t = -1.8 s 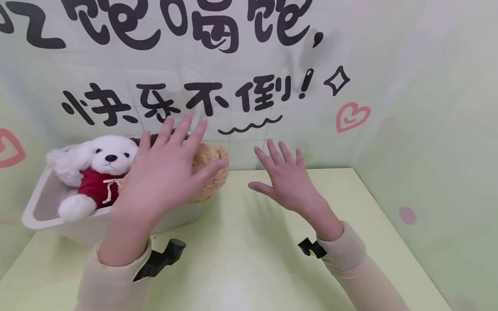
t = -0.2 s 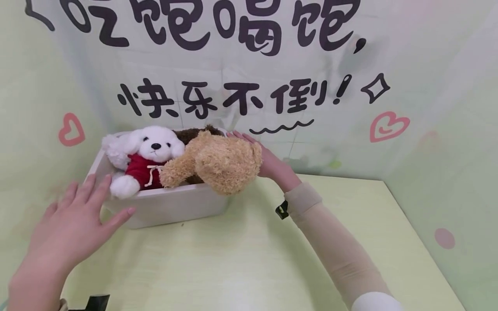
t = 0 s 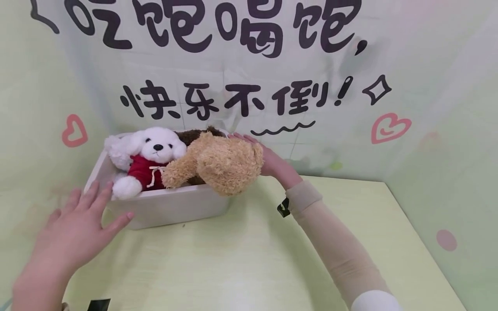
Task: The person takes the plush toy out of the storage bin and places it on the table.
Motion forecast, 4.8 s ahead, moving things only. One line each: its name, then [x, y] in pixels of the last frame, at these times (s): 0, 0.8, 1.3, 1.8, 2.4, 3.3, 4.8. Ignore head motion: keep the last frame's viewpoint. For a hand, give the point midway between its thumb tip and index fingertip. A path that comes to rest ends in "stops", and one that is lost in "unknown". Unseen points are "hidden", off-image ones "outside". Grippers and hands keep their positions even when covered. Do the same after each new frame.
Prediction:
white plastic storage bin: [167, 199] [166, 197] [175, 194] [185, 193] [199, 193] [203, 194] [203, 194]
tan teddy bear: [217, 163] [217, 163] [217, 163] [217, 163] [217, 163] [217, 163] [248, 172]
left hand: [115, 197] [117, 203] [126, 198] [140, 197] [157, 194] [162, 199] [163, 197]

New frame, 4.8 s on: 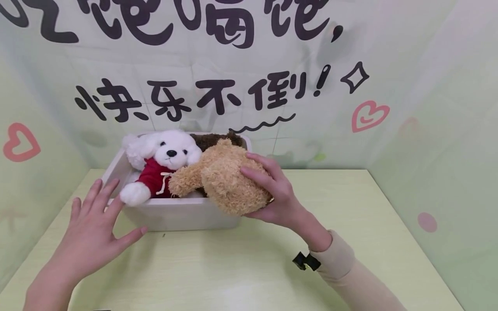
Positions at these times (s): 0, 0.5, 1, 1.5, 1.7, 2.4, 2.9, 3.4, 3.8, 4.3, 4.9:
tan teddy bear: [224, 176] [226, 174] [234, 171] [240, 161] [249, 147] [284, 125] [306, 130] [310, 146] [298, 162] [294, 170] [284, 178]
right hand: [231, 192] [237, 187] [249, 175] [266, 161] [282, 146] [325, 128] [341, 130] [340, 139] [315, 149] [304, 148] [283, 149]

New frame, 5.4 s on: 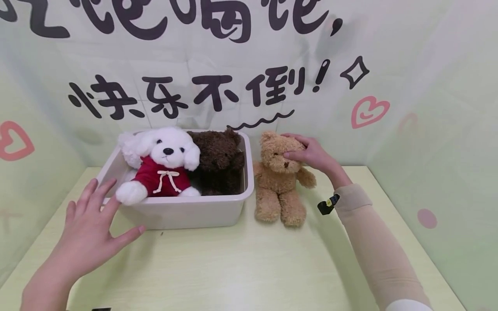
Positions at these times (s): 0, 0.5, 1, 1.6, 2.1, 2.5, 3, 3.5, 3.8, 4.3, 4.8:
tan teddy bear: [279, 179] [277, 180] [276, 180] [271, 187] stops
right hand: [275, 145] [272, 143] [271, 142] [270, 144] [273, 143] [273, 140] [243, 139] [186, 161] [170, 161] [155, 159] [152, 160]

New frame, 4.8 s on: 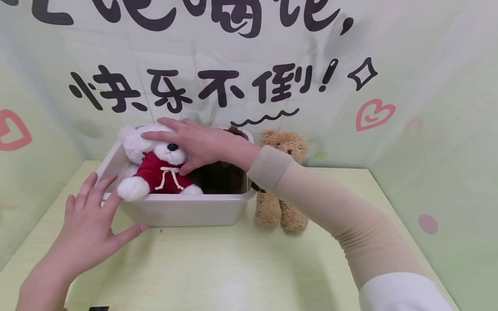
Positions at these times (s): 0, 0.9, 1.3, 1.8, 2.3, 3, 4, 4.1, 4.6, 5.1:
white plush dog in red shirt: [166, 163] [165, 166] [168, 165] [178, 164] [204, 160] [233, 149] [272, 142] [277, 140] [296, 149] [313, 156]
right hand: [155, 156] [163, 155] [166, 152] [179, 148] [208, 144] [246, 134] [289, 134] [295, 135] [314, 143] [330, 154]

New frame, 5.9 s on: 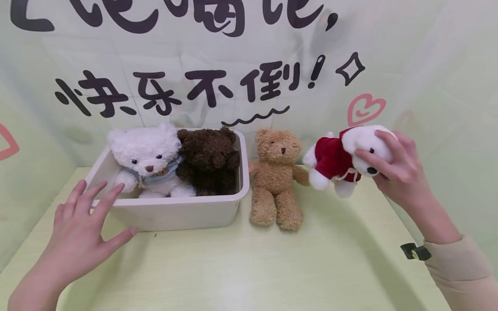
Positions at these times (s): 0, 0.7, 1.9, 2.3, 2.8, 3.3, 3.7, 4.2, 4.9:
white plush dog in red shirt: [345, 158] [339, 172] [330, 174] stops
right hand: [359, 157] [345, 170] [334, 178] [332, 177] [332, 184] [313, 178] [276, 177] [227, 161] [190, 152]

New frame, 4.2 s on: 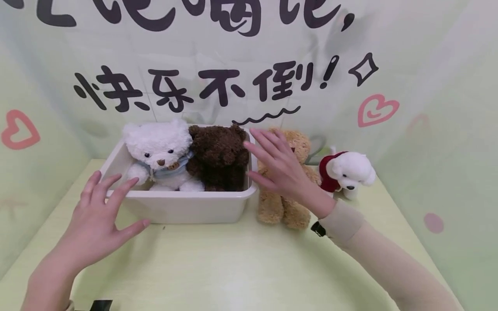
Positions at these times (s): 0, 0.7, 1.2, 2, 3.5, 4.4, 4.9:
dark brown teddy bear: [219, 158] [219, 158] [214, 159] [214, 156] [226, 123] [262, 100] [275, 106]
right hand: [238, 159] [202, 148] [198, 154] [197, 149] [222, 103] [270, 72] [283, 80]

